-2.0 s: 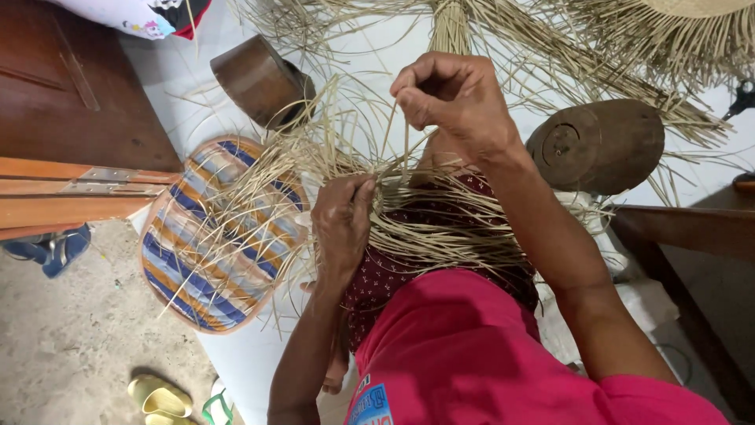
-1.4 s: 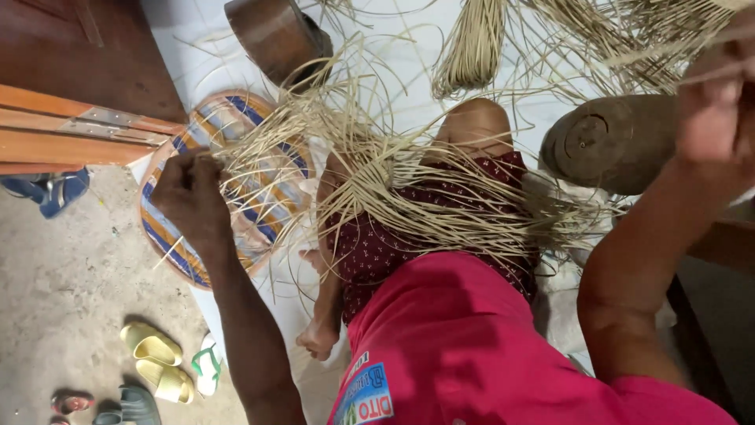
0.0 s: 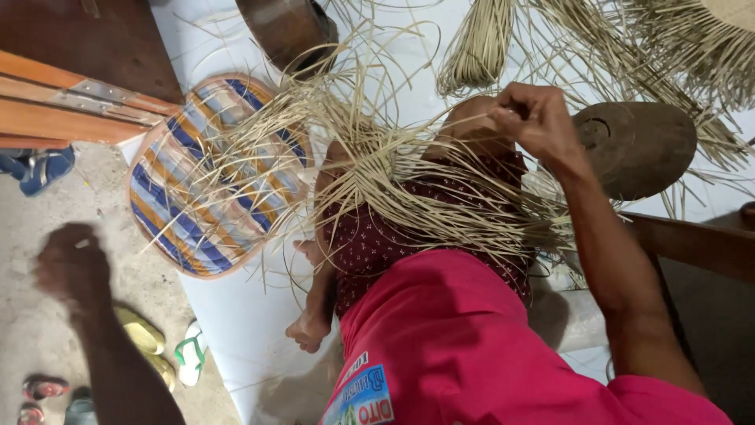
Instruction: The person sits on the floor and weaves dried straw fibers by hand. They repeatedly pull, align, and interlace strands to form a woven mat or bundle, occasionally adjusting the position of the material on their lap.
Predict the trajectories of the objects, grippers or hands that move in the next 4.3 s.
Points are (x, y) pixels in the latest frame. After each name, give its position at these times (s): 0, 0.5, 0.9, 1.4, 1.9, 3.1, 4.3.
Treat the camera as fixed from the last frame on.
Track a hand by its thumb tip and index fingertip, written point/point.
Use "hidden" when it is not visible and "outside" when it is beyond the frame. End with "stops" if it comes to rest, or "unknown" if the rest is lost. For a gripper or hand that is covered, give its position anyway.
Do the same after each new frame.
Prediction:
partly woven straw piece with long loose ends: (370, 172) (364, 170) (366, 178) (377, 178) (365, 189) stops
single straw strand: (460, 120) (362, 157) hidden hidden hidden hidden hidden
left hand: (95, 233)/(95, 228) (361, 164)/(360, 166) (358, 178)/(359, 180) (358, 185)/(359, 195) (355, 193)/(362, 191) (349, 181)/(354, 187) (364, 181)/(363, 185)
right hand: (485, 122)/(482, 119) (369, 157)/(377, 156) (372, 161)/(381, 158) (531, 95)/(548, 77) (362, 192)/(350, 178) (365, 189)/(353, 171) (357, 173)/(344, 154)

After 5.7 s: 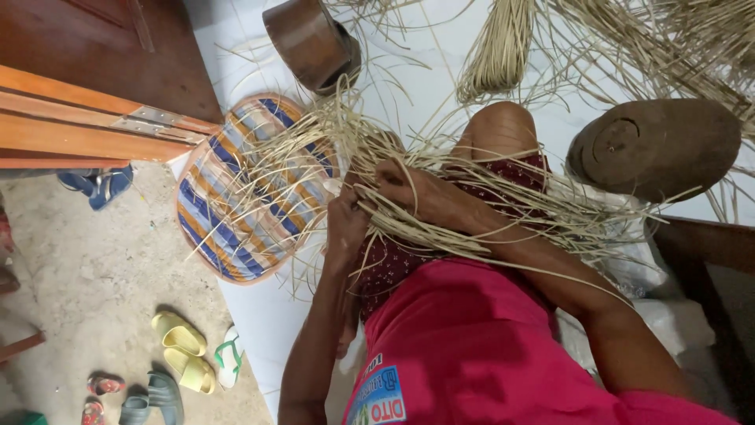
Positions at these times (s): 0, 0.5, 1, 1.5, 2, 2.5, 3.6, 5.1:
partly woven straw piece with long loose ends: (373, 191) (379, 186) (391, 183) (394, 177) (398, 170) (404, 163) (403, 181) (398, 167)
left hand: (382, 198)/(385, 201) (386, 182)/(389, 185) (406, 167)/(406, 181) (410, 169)/(406, 176) (395, 178)/(398, 171) (399, 169)/(396, 170) (395, 163)/(375, 163) (387, 155)/(383, 153)
right hand: (390, 200)/(367, 198) (393, 180)/(376, 172) (406, 197)/(402, 196) (396, 181)/(400, 175) (409, 166)/(400, 158) (411, 180)/(408, 215) (410, 216)/(415, 246) (407, 215)/(392, 190)

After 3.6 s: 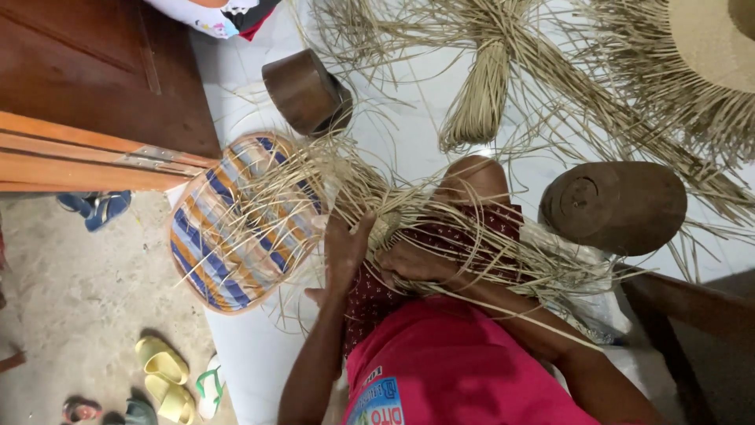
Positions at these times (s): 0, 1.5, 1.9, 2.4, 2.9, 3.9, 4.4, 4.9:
left hand: (373, 213)/(357, 209) (366, 205)/(364, 201) (366, 204)/(357, 195) (345, 206)/(351, 215) (313, 220)/(317, 219) (311, 225)/(315, 221) (362, 199)/(377, 191) (202, 222)/(218, 217)
right hand: (385, 263)/(391, 290) (384, 260)/(369, 237) (385, 262)/(371, 239) (494, 86)/(487, 87) (484, 130)/(482, 126) (480, 119)/(486, 123) (380, 194)/(385, 193) (457, 181)/(458, 179)

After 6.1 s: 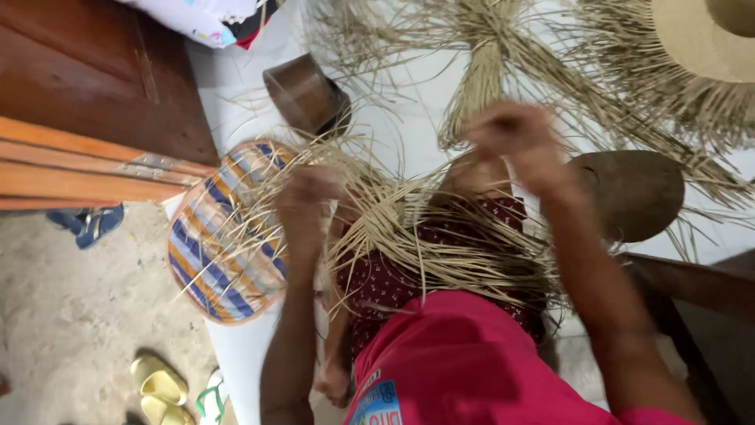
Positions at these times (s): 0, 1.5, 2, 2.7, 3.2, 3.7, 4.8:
partly woven straw piece with long loose ends: (382, 217) (382, 217) (382, 217) (365, 233) (367, 233) (375, 237) (375, 239)
single straw strand: (401, 168) (405, 184) (371, 177) (357, 209) hidden hidden hidden
left hand: (307, 193)/(314, 183) (381, 193)/(387, 186) (302, 191)/(301, 184) (339, 219)/(332, 207) (361, 224)/(363, 227) (366, 236)/(365, 244) (370, 234)/(370, 239)
right hand: (520, 119)/(523, 107) (433, 163)/(434, 119) (422, 168)/(420, 171) (373, 210)/(378, 207) (383, 209)/(385, 205) (405, 230)/(399, 227) (369, 238)/(368, 233)

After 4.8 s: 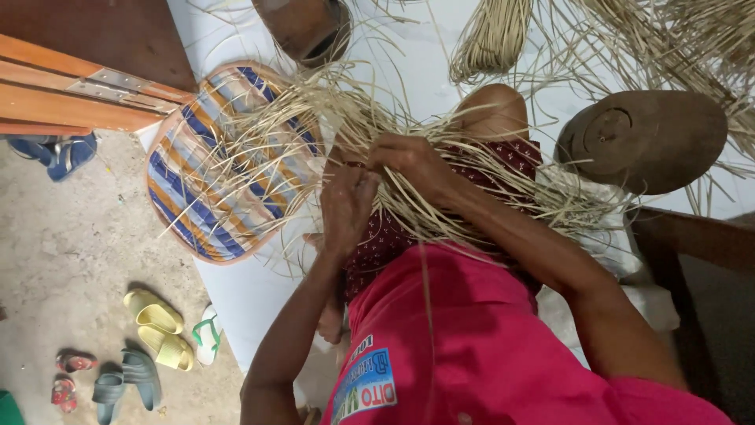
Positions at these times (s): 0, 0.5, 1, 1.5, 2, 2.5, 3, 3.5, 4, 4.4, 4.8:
partly woven straw piece with long loose ends: (380, 179) (375, 177) (376, 169) (382, 175) (378, 176) (379, 177) (380, 177) (381, 176) (383, 179) (388, 174) (394, 165)
left hand: (373, 174)/(373, 180) (369, 169)/(372, 176) (380, 171)/(378, 174) (375, 172)/(375, 180) (380, 162)/(383, 173) (379, 177)/(374, 189) (377, 170)/(383, 178) (387, 169)/(382, 170) (235, 63)/(246, 79) (381, 146)/(377, 157) (384, 146)/(382, 151)
right hand: (373, 178)/(371, 173) (372, 158)/(368, 152) (372, 170)/(370, 163) (379, 138)/(379, 133) (397, 177)/(385, 156) (374, 130)/(376, 133) (396, 180)/(397, 182) (382, 179)/(391, 180) (412, 240)/(419, 242) (411, 240)/(425, 244) (583, 240)/(596, 251)

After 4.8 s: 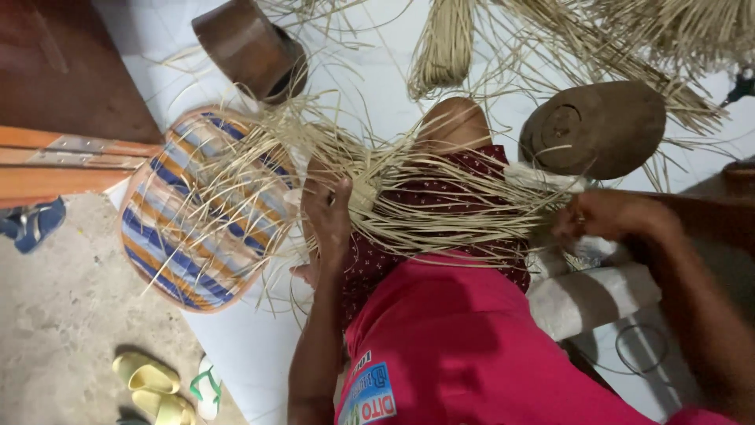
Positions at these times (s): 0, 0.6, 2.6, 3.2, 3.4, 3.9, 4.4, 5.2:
partly woven straw piece with long loose ends: (363, 191) (357, 185) (353, 205) stops
single straw strand: hidden hidden (352, 113) (355, 107) (376, 99) (374, 154) (371, 161) (401, 203)
left hand: (350, 175)/(349, 180) (315, 207)/(333, 210) (224, 143)/(238, 153) (271, 220)/(272, 230) (163, 264)/(173, 267) (367, 161)/(371, 155) (214, 225)/(215, 224) (387, 229)/(389, 224)
right hand: (554, 232)/(568, 241) (426, 88)/(424, 84) (468, 69)/(461, 27) unknown

